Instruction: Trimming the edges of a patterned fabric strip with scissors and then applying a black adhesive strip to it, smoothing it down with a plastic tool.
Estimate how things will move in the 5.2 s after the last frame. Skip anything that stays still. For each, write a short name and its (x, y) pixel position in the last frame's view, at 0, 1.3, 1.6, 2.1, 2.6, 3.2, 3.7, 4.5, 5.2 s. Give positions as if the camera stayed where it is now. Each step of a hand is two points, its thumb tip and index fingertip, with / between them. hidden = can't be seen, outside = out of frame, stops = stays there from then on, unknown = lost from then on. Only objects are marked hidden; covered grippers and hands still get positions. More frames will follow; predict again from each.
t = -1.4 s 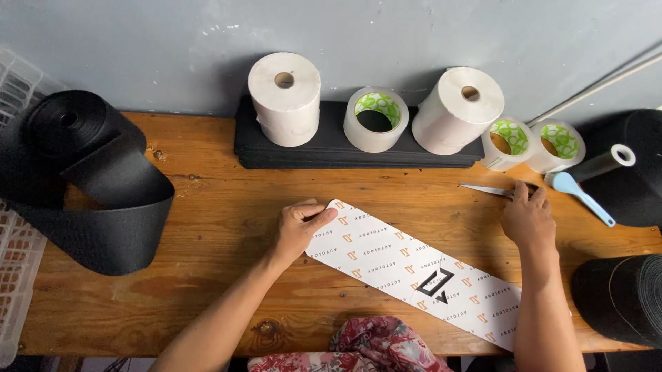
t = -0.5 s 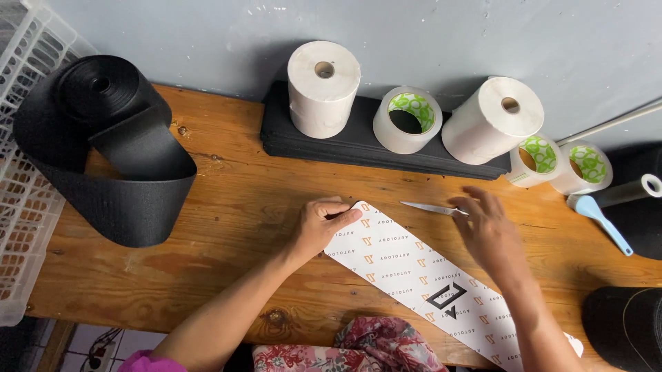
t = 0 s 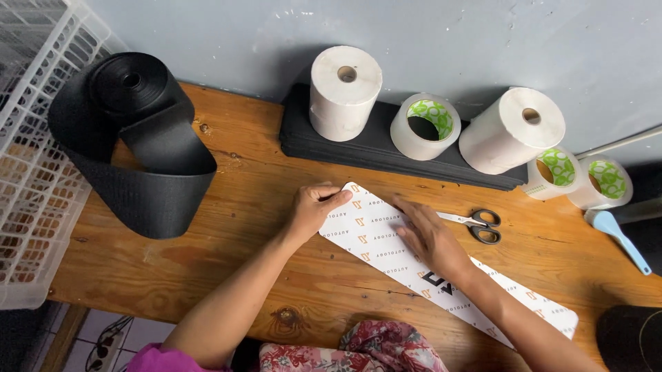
white logo-patterned strip with black backing: (434, 271) (444, 265) (447, 267) (433, 278) (434, 275) (435, 277) (433, 275) (429, 281) (433, 293)
left hand: (350, 194)/(349, 200) (351, 195)/(351, 199) (354, 196)/(355, 199) (353, 197)/(356, 203) (349, 203)/(349, 197) (347, 203)/(342, 199) (345, 209)/(344, 203) (352, 202)/(348, 199) (354, 207)/(353, 208)
right hand: (395, 228)/(392, 198) (339, 254)/(359, 187) (352, 229)/(364, 185) (360, 192)/(359, 193) (365, 188)/(364, 190) (366, 187)/(365, 190) (366, 186)/(366, 188) (354, 194)/(356, 196) (357, 201)/(360, 203)

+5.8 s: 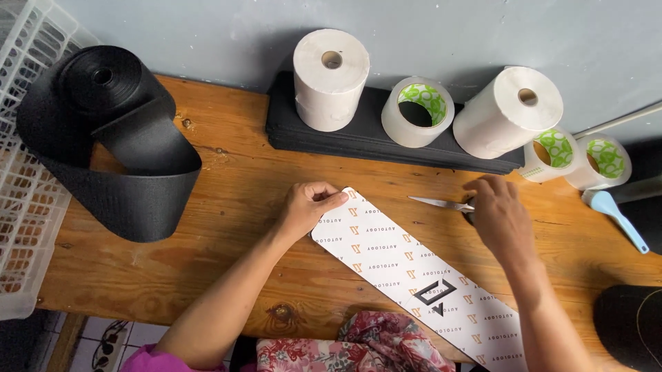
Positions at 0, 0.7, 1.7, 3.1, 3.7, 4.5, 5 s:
black-handled scissors: (455, 207) (452, 212) (406, 199) hidden (495, 234) stops
white logo-patterned strip with black backing: (428, 287) (430, 291) (428, 295) (438, 302) (424, 272) (343, 258) (331, 274)
left hand: (345, 198)/(343, 201) (350, 202)/(347, 209) (358, 211)/(354, 214) (357, 207)/(352, 212) (368, 226)/(377, 213) (333, 262)/(328, 244) (347, 245)/(332, 190)
right hand: (478, 199)/(468, 189) (472, 229)/(477, 211) (415, 234)/(426, 212) (407, 208)/(409, 191) (404, 155)/(407, 158) (469, 155)/(470, 168) (430, 200)/(432, 208)

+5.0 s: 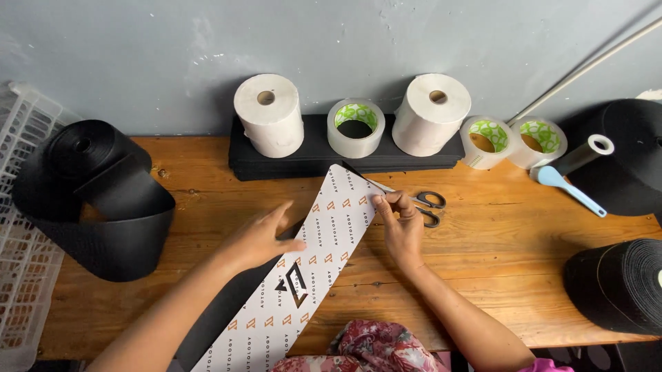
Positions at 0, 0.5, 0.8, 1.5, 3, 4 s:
white logo-patterned strip with black backing: (294, 279) (300, 269) (314, 259) (311, 221) (380, 218) (385, 219)
left hand: (304, 250)/(289, 205) (356, 193)/(341, 166) (318, 253)/(303, 210) (292, 216)/(305, 218) (271, 209)/(271, 204) (269, 213)/(264, 208)
right hand: (371, 197)/(375, 204) (381, 192)/(385, 199) (419, 184)/(419, 190) (415, 236)/(417, 227) (499, 232)/(502, 227) (496, 232)/(498, 230)

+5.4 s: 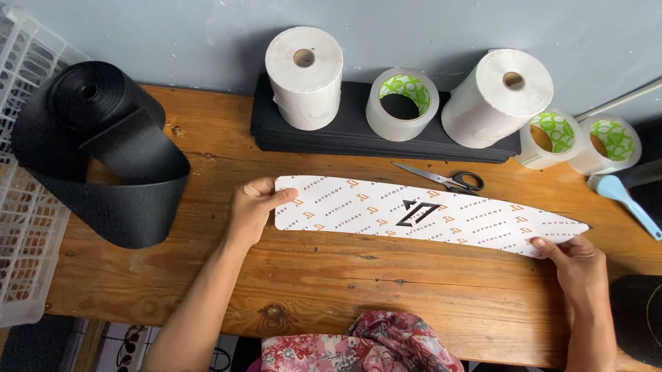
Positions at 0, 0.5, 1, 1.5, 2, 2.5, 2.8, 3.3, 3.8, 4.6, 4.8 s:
white logo-patterned strip with black backing: (419, 213) (410, 210) (411, 210) (411, 210) (413, 211) (412, 213) (410, 227) (411, 226) (416, 216) (367, 238) (356, 241)
left hand: (295, 194)/(293, 184) (293, 191)/(289, 185) (293, 192)/(291, 187) (294, 193)/(291, 188) (294, 196)/(291, 188) (296, 198)/(292, 192) (292, 216)/(286, 216) (287, 238)/(285, 233) (304, 258)/(305, 252) (250, 226)/(244, 212) (243, 225)/(231, 198)
right hand: (535, 242)/(541, 237) (530, 232)/(530, 217) (528, 232)/(528, 218) (528, 234)/(530, 218) (530, 230)/(530, 217) (531, 230)/(530, 218) (533, 238)/(533, 225) (529, 242)/(536, 226) (527, 237)/(535, 220) (494, 251)/(521, 230) (480, 260)/(495, 243)

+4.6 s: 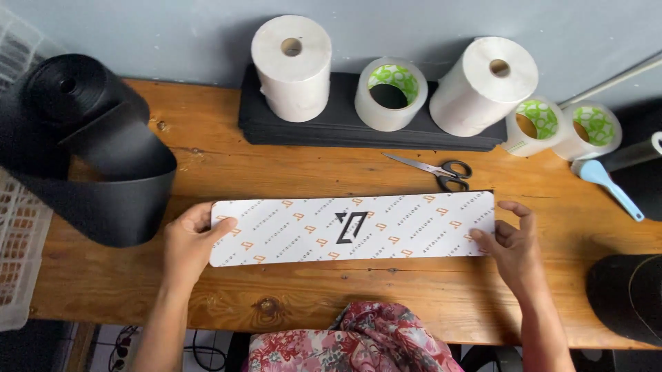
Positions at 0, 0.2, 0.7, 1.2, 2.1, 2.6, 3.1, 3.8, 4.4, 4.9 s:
white logo-patterned strip with black backing: (353, 227) (343, 231) (332, 232) (369, 226) (427, 213) (428, 214) (428, 215) (410, 220) (408, 219) (337, 241)
left hand: (234, 222)/(227, 208) (227, 221)/(213, 195) (212, 221)/(201, 195) (251, 213)/(230, 181) (310, 208)/(301, 196) (308, 210)/(299, 202) (307, 212)/(298, 206) (287, 217)/(276, 214) (287, 217)/(278, 213) (217, 228)/(205, 200)
right hand: (477, 232)/(502, 210) (465, 242)/(478, 225) (461, 235)/(451, 222) (497, 236)/(493, 221) (545, 216)/(547, 201) (546, 218)/(547, 204) (545, 217)/(549, 205) (530, 221)/(534, 207) (530, 219)/(534, 206) (467, 251)/(484, 259)

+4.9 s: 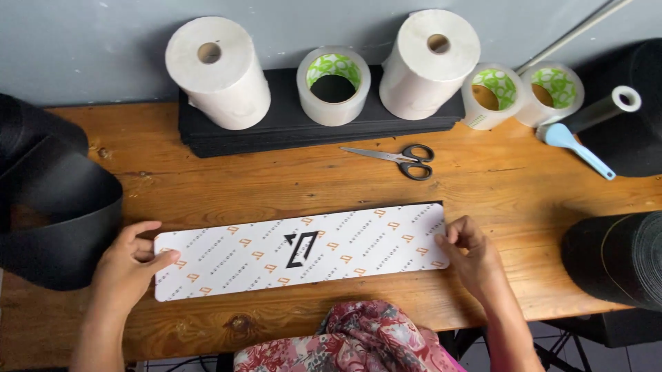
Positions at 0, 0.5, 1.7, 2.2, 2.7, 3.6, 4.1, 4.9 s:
black-handled scissors: (395, 157) (395, 157) (395, 157) (395, 157) (395, 157) (461, 225) (447, 247) (441, 239)
white logo-patterned strip with black backing: (303, 249) (287, 246) (287, 250) (289, 247) (289, 247) (287, 247) stops
left hand: (175, 255)/(159, 226) (312, 239)/(310, 187) (410, 205)/(406, 199) (415, 203)/(412, 198) (417, 205)/(410, 195) (412, 208)/(412, 205) (419, 222)/(418, 217) (416, 222)/(410, 225)
right hand: (439, 238)/(456, 245) (418, 236)/(430, 236) (418, 235)/(432, 235) (423, 240)/(422, 242) (426, 165)/(424, 153) (461, 257)/(463, 239) (445, 276)/(456, 275) (447, 265)/(445, 267)

